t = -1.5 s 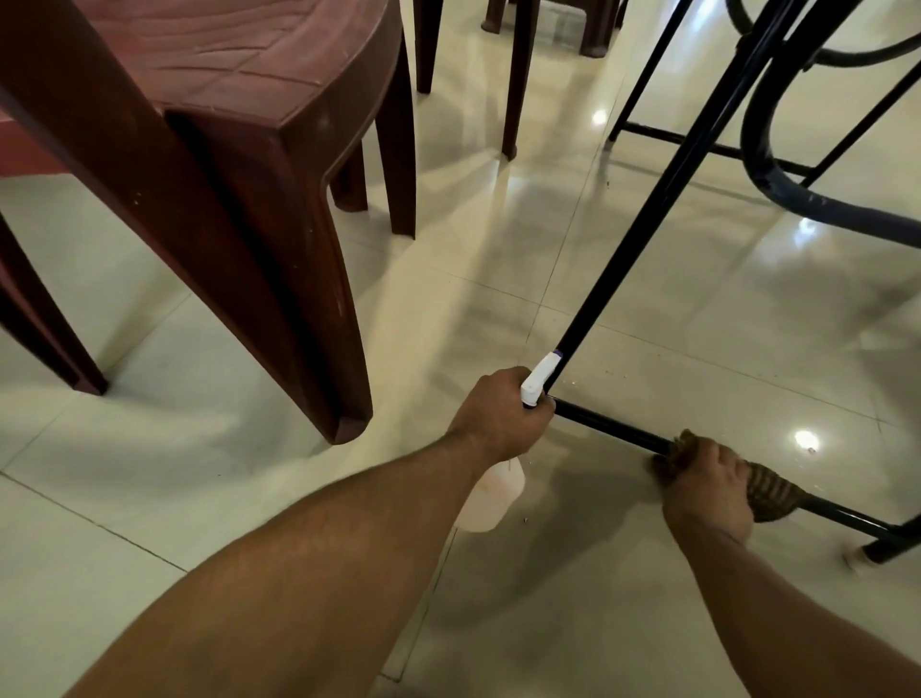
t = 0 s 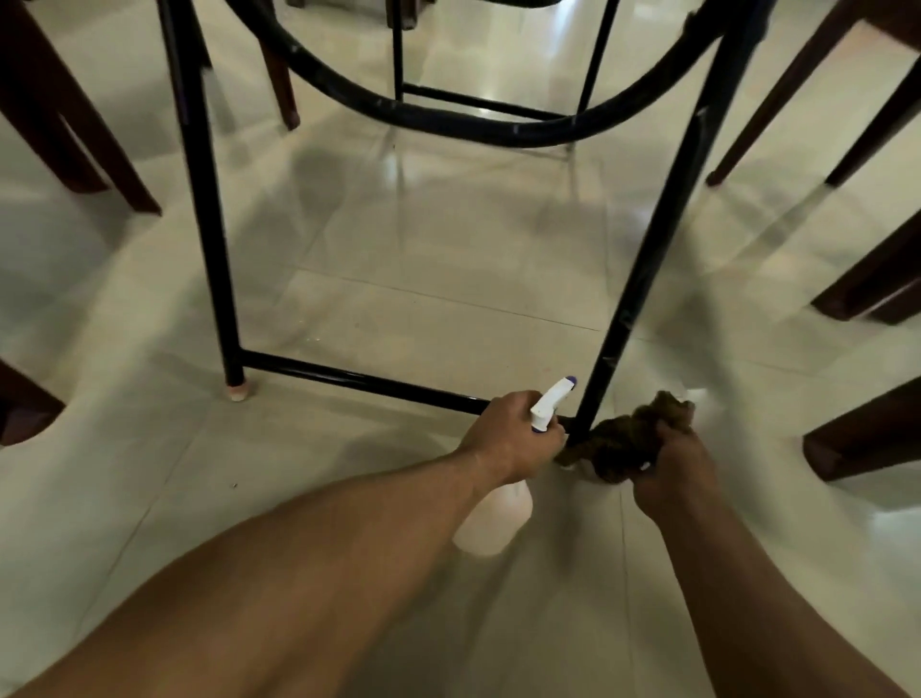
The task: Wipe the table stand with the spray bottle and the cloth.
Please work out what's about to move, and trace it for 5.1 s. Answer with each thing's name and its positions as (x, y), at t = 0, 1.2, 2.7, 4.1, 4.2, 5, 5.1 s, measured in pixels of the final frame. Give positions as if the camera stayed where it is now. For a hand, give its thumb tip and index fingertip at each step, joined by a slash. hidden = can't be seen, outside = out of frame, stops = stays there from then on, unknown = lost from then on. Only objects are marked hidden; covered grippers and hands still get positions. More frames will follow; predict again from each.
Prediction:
translucent spray bottle with white nozzle: (501, 504) (511, 523) (536, 438) (572, 288) (566, 294) (571, 305) (575, 320)
brown striped cloth: (629, 439) (601, 411) (652, 268) (711, 22) outside (693, 125) (751, 26)
left hand: (551, 427)/(544, 436) (563, 436)/(554, 448) (603, 337)/(585, 352) (627, 148)/(624, 157) (623, 142)/(615, 148) (638, 160)/(624, 168) (643, 170)/(629, 180)
right hand: (654, 413)/(647, 407) (613, 388)/(584, 389) (701, 213)/(638, 235) (678, 74)/(682, 24) outside (693, 174)/(739, 12) (720, 106)/outside

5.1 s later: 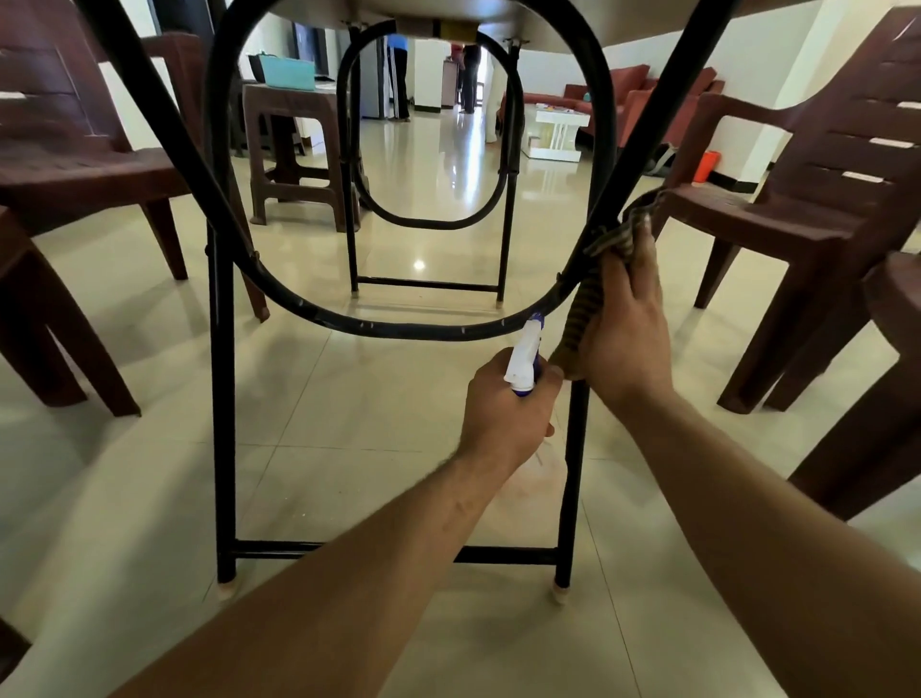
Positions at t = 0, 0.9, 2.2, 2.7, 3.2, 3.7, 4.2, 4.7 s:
translucent spray bottle with white nozzle: (535, 472) (538, 487) (521, 509) (517, 515) (486, 504) (475, 508) stops
brown striped cloth: (593, 281) (587, 337) (578, 390) (581, 523) (559, 488) (552, 521) (562, 542) (536, 553)
left hand: (555, 367)/(548, 374) (559, 384)/(551, 393) (544, 404)/(535, 416) (541, 418)/(531, 433) (509, 408)/(500, 420) (498, 414)/(489, 425) (499, 413)/(490, 427) (492, 418)/(483, 430)
right hand: (590, 319)/(603, 240) (587, 387)/(581, 328) (580, 382)/(590, 377) (570, 456)/(589, 463) (568, 528)/(542, 494) (561, 562)/(532, 524) (598, 575)/(575, 526) (566, 587)/(553, 536)

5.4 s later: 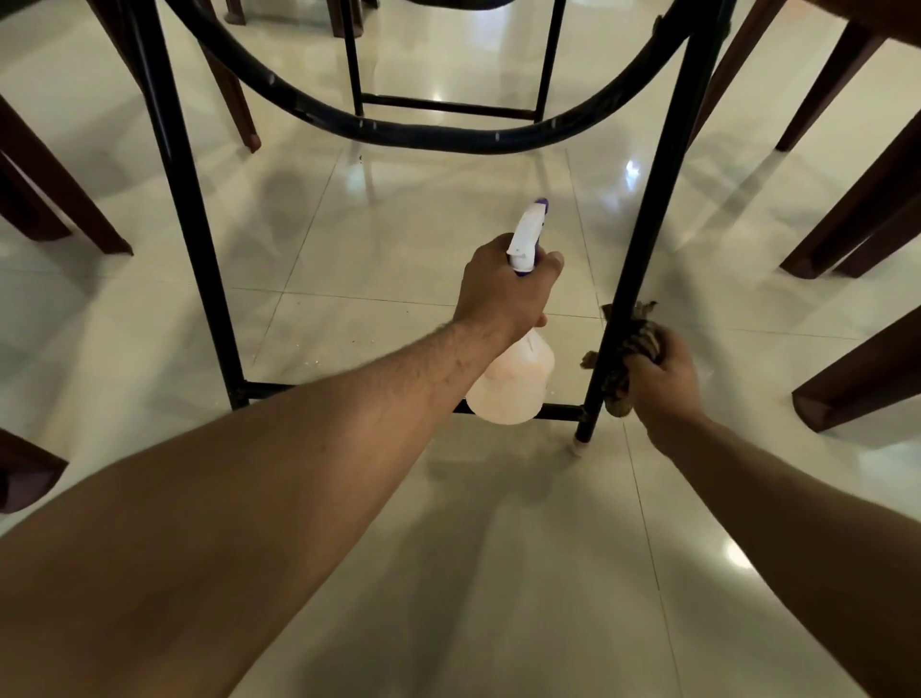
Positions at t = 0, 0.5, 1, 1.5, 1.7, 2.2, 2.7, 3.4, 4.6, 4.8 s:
translucent spray bottle with white nozzle: (518, 366) (492, 386) (420, 408) (344, 434) (340, 468) hidden hidden hidden outside outside
brown striped cloth: (627, 357) (576, 434) (544, 409) (436, 478) (469, 394) hidden hidden hidden outside outside
left hand: (550, 255)/(536, 270) (530, 285)/(515, 297) (475, 316)/(461, 323) (392, 343)/(389, 349) (384, 360)/(365, 378) unknown
right hand: (634, 365)/(628, 339) (599, 423)/(588, 414) (527, 428)/(560, 404) (446, 459)/(434, 446) (484, 402)/(472, 379) unknown

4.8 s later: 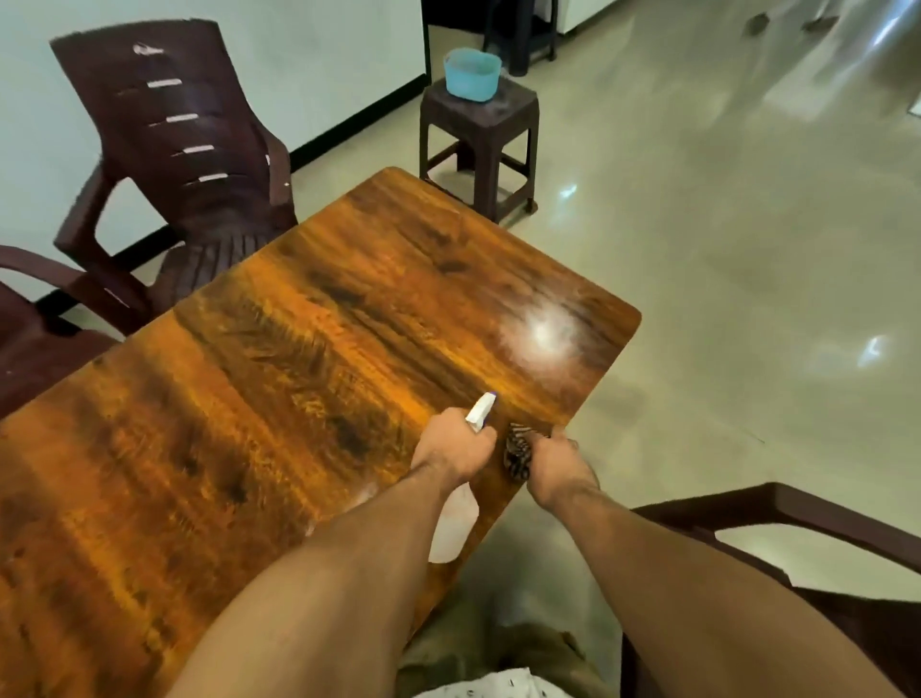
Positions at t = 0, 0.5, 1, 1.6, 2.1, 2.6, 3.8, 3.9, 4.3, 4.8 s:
translucent spray bottle with white nozzle: (456, 509) (546, 366) (604, 261) (644, 265) (634, 286) (565, 374) (531, 394) (529, 398) stops
brown striped cloth: (518, 450) (602, 326) (585, 252) (577, 246) (571, 296) (525, 380) (468, 420) (469, 418) (481, 421) (480, 422)
left hand: (491, 428)/(479, 433) (554, 297)/(547, 304) (574, 209)/(556, 233) (620, 246)/(600, 253) (599, 291)/(585, 302) (544, 382)/(531, 394) (512, 400)/(510, 399) (511, 403)/(511, 405) (508, 409)/(510, 409) (513, 414)/(513, 416)
right hand: (539, 460)/(527, 439) (608, 315)/(613, 310) (586, 259)/(589, 252) (589, 248)/(568, 252) (579, 296)/(568, 307) (521, 380)/(519, 391) (476, 413)/(472, 427) (477, 413)/(474, 426) (488, 421)/(485, 429) (488, 419)/(484, 430)

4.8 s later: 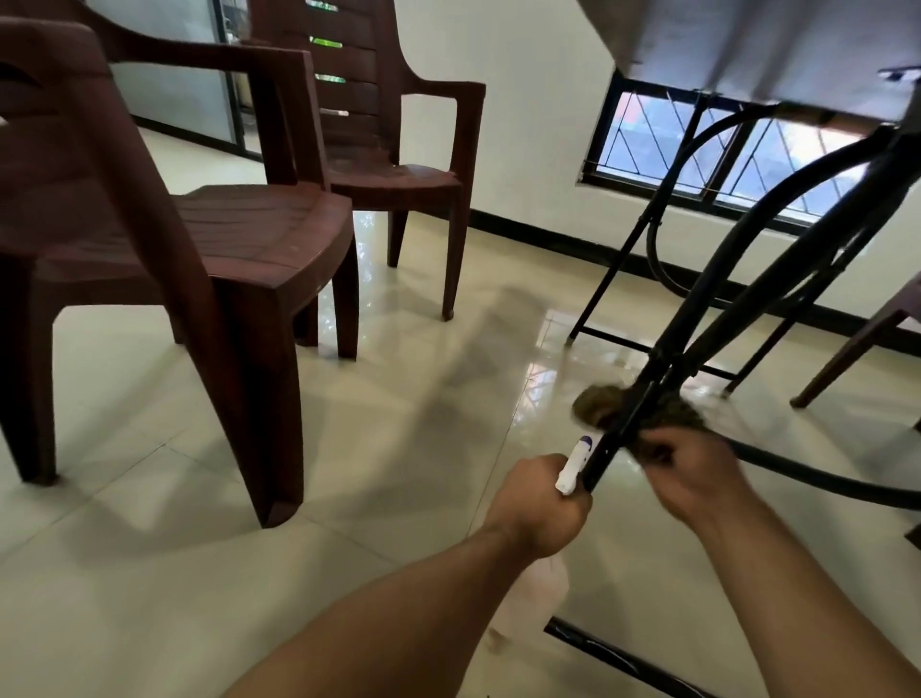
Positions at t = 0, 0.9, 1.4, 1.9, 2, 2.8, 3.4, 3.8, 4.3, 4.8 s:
translucent spray bottle with white nozzle: (535, 581) (494, 677) (474, 669) (549, 538) (552, 520) (555, 526) (561, 507) (556, 506) (543, 512) (537, 512)
brown striped cloth: (640, 413) (570, 540) (563, 539) (724, 359) (735, 337) (687, 291) (654, 385) (649, 390) (621, 406) (647, 384)
left hand: (574, 488)/(568, 498) (518, 607)/(520, 614) (506, 599)/(504, 608) (580, 452)/(583, 462) (582, 435)/(584, 444) (588, 443)/(592, 447) (584, 418)/(591, 427) (579, 422)/(587, 429) (563, 429)/(570, 435) (556, 426)/(564, 434)
right hand: (625, 438)/(619, 410) (578, 571)/(554, 516) (569, 561)/(553, 518) (734, 378)/(733, 331) (732, 356)/(731, 309) (642, 326)/(651, 272) (673, 428)/(637, 362) (657, 422)/(642, 365) (641, 431)/(628, 374) (657, 416)/(666, 367)

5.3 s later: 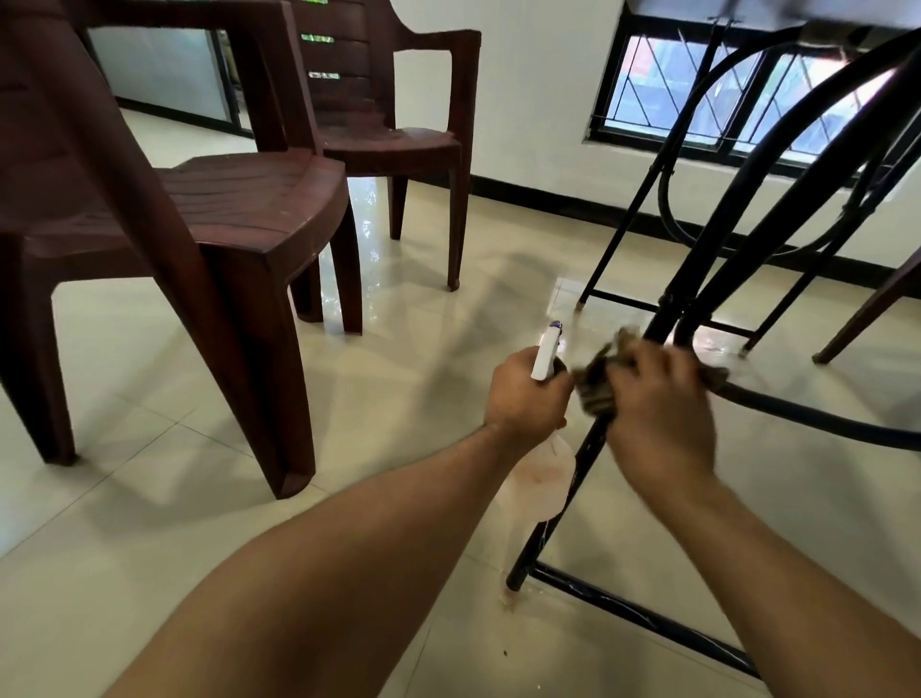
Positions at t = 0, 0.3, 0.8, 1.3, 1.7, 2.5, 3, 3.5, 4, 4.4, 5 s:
translucent spray bottle with white nozzle: (541, 466) (503, 471) (509, 462) (505, 470) (479, 501) (501, 521) (509, 557) (492, 651) (454, 659) (488, 659) (601, 692)
brown striped cloth: (612, 374) (644, 338) (601, 398) (616, 390) (533, 568) (510, 604) (661, 574) (581, 564) (550, 555) (623, 602) (741, 640)
left hand: (557, 383)/(554, 390) (524, 389)/(525, 395) (522, 382)/(522, 389) (515, 391)/(519, 397) (513, 426)/(511, 433) (537, 445)/(536, 453) (555, 483)/(551, 491) (532, 564)/(530, 568) (512, 577)/(507, 580) (546, 586)/(538, 589) (660, 620)/(661, 632)
right hand: (616, 421)/(605, 386) (660, 394)/(653, 341) (591, 452)/(586, 394) (604, 436)/(610, 383) (531, 620)/(508, 568) (500, 625)/(492, 589) (602, 597)/(637, 568) (583, 604)/(590, 547) (538, 570)/(562, 538) (605, 614)/(628, 583) (718, 661)/(700, 607)

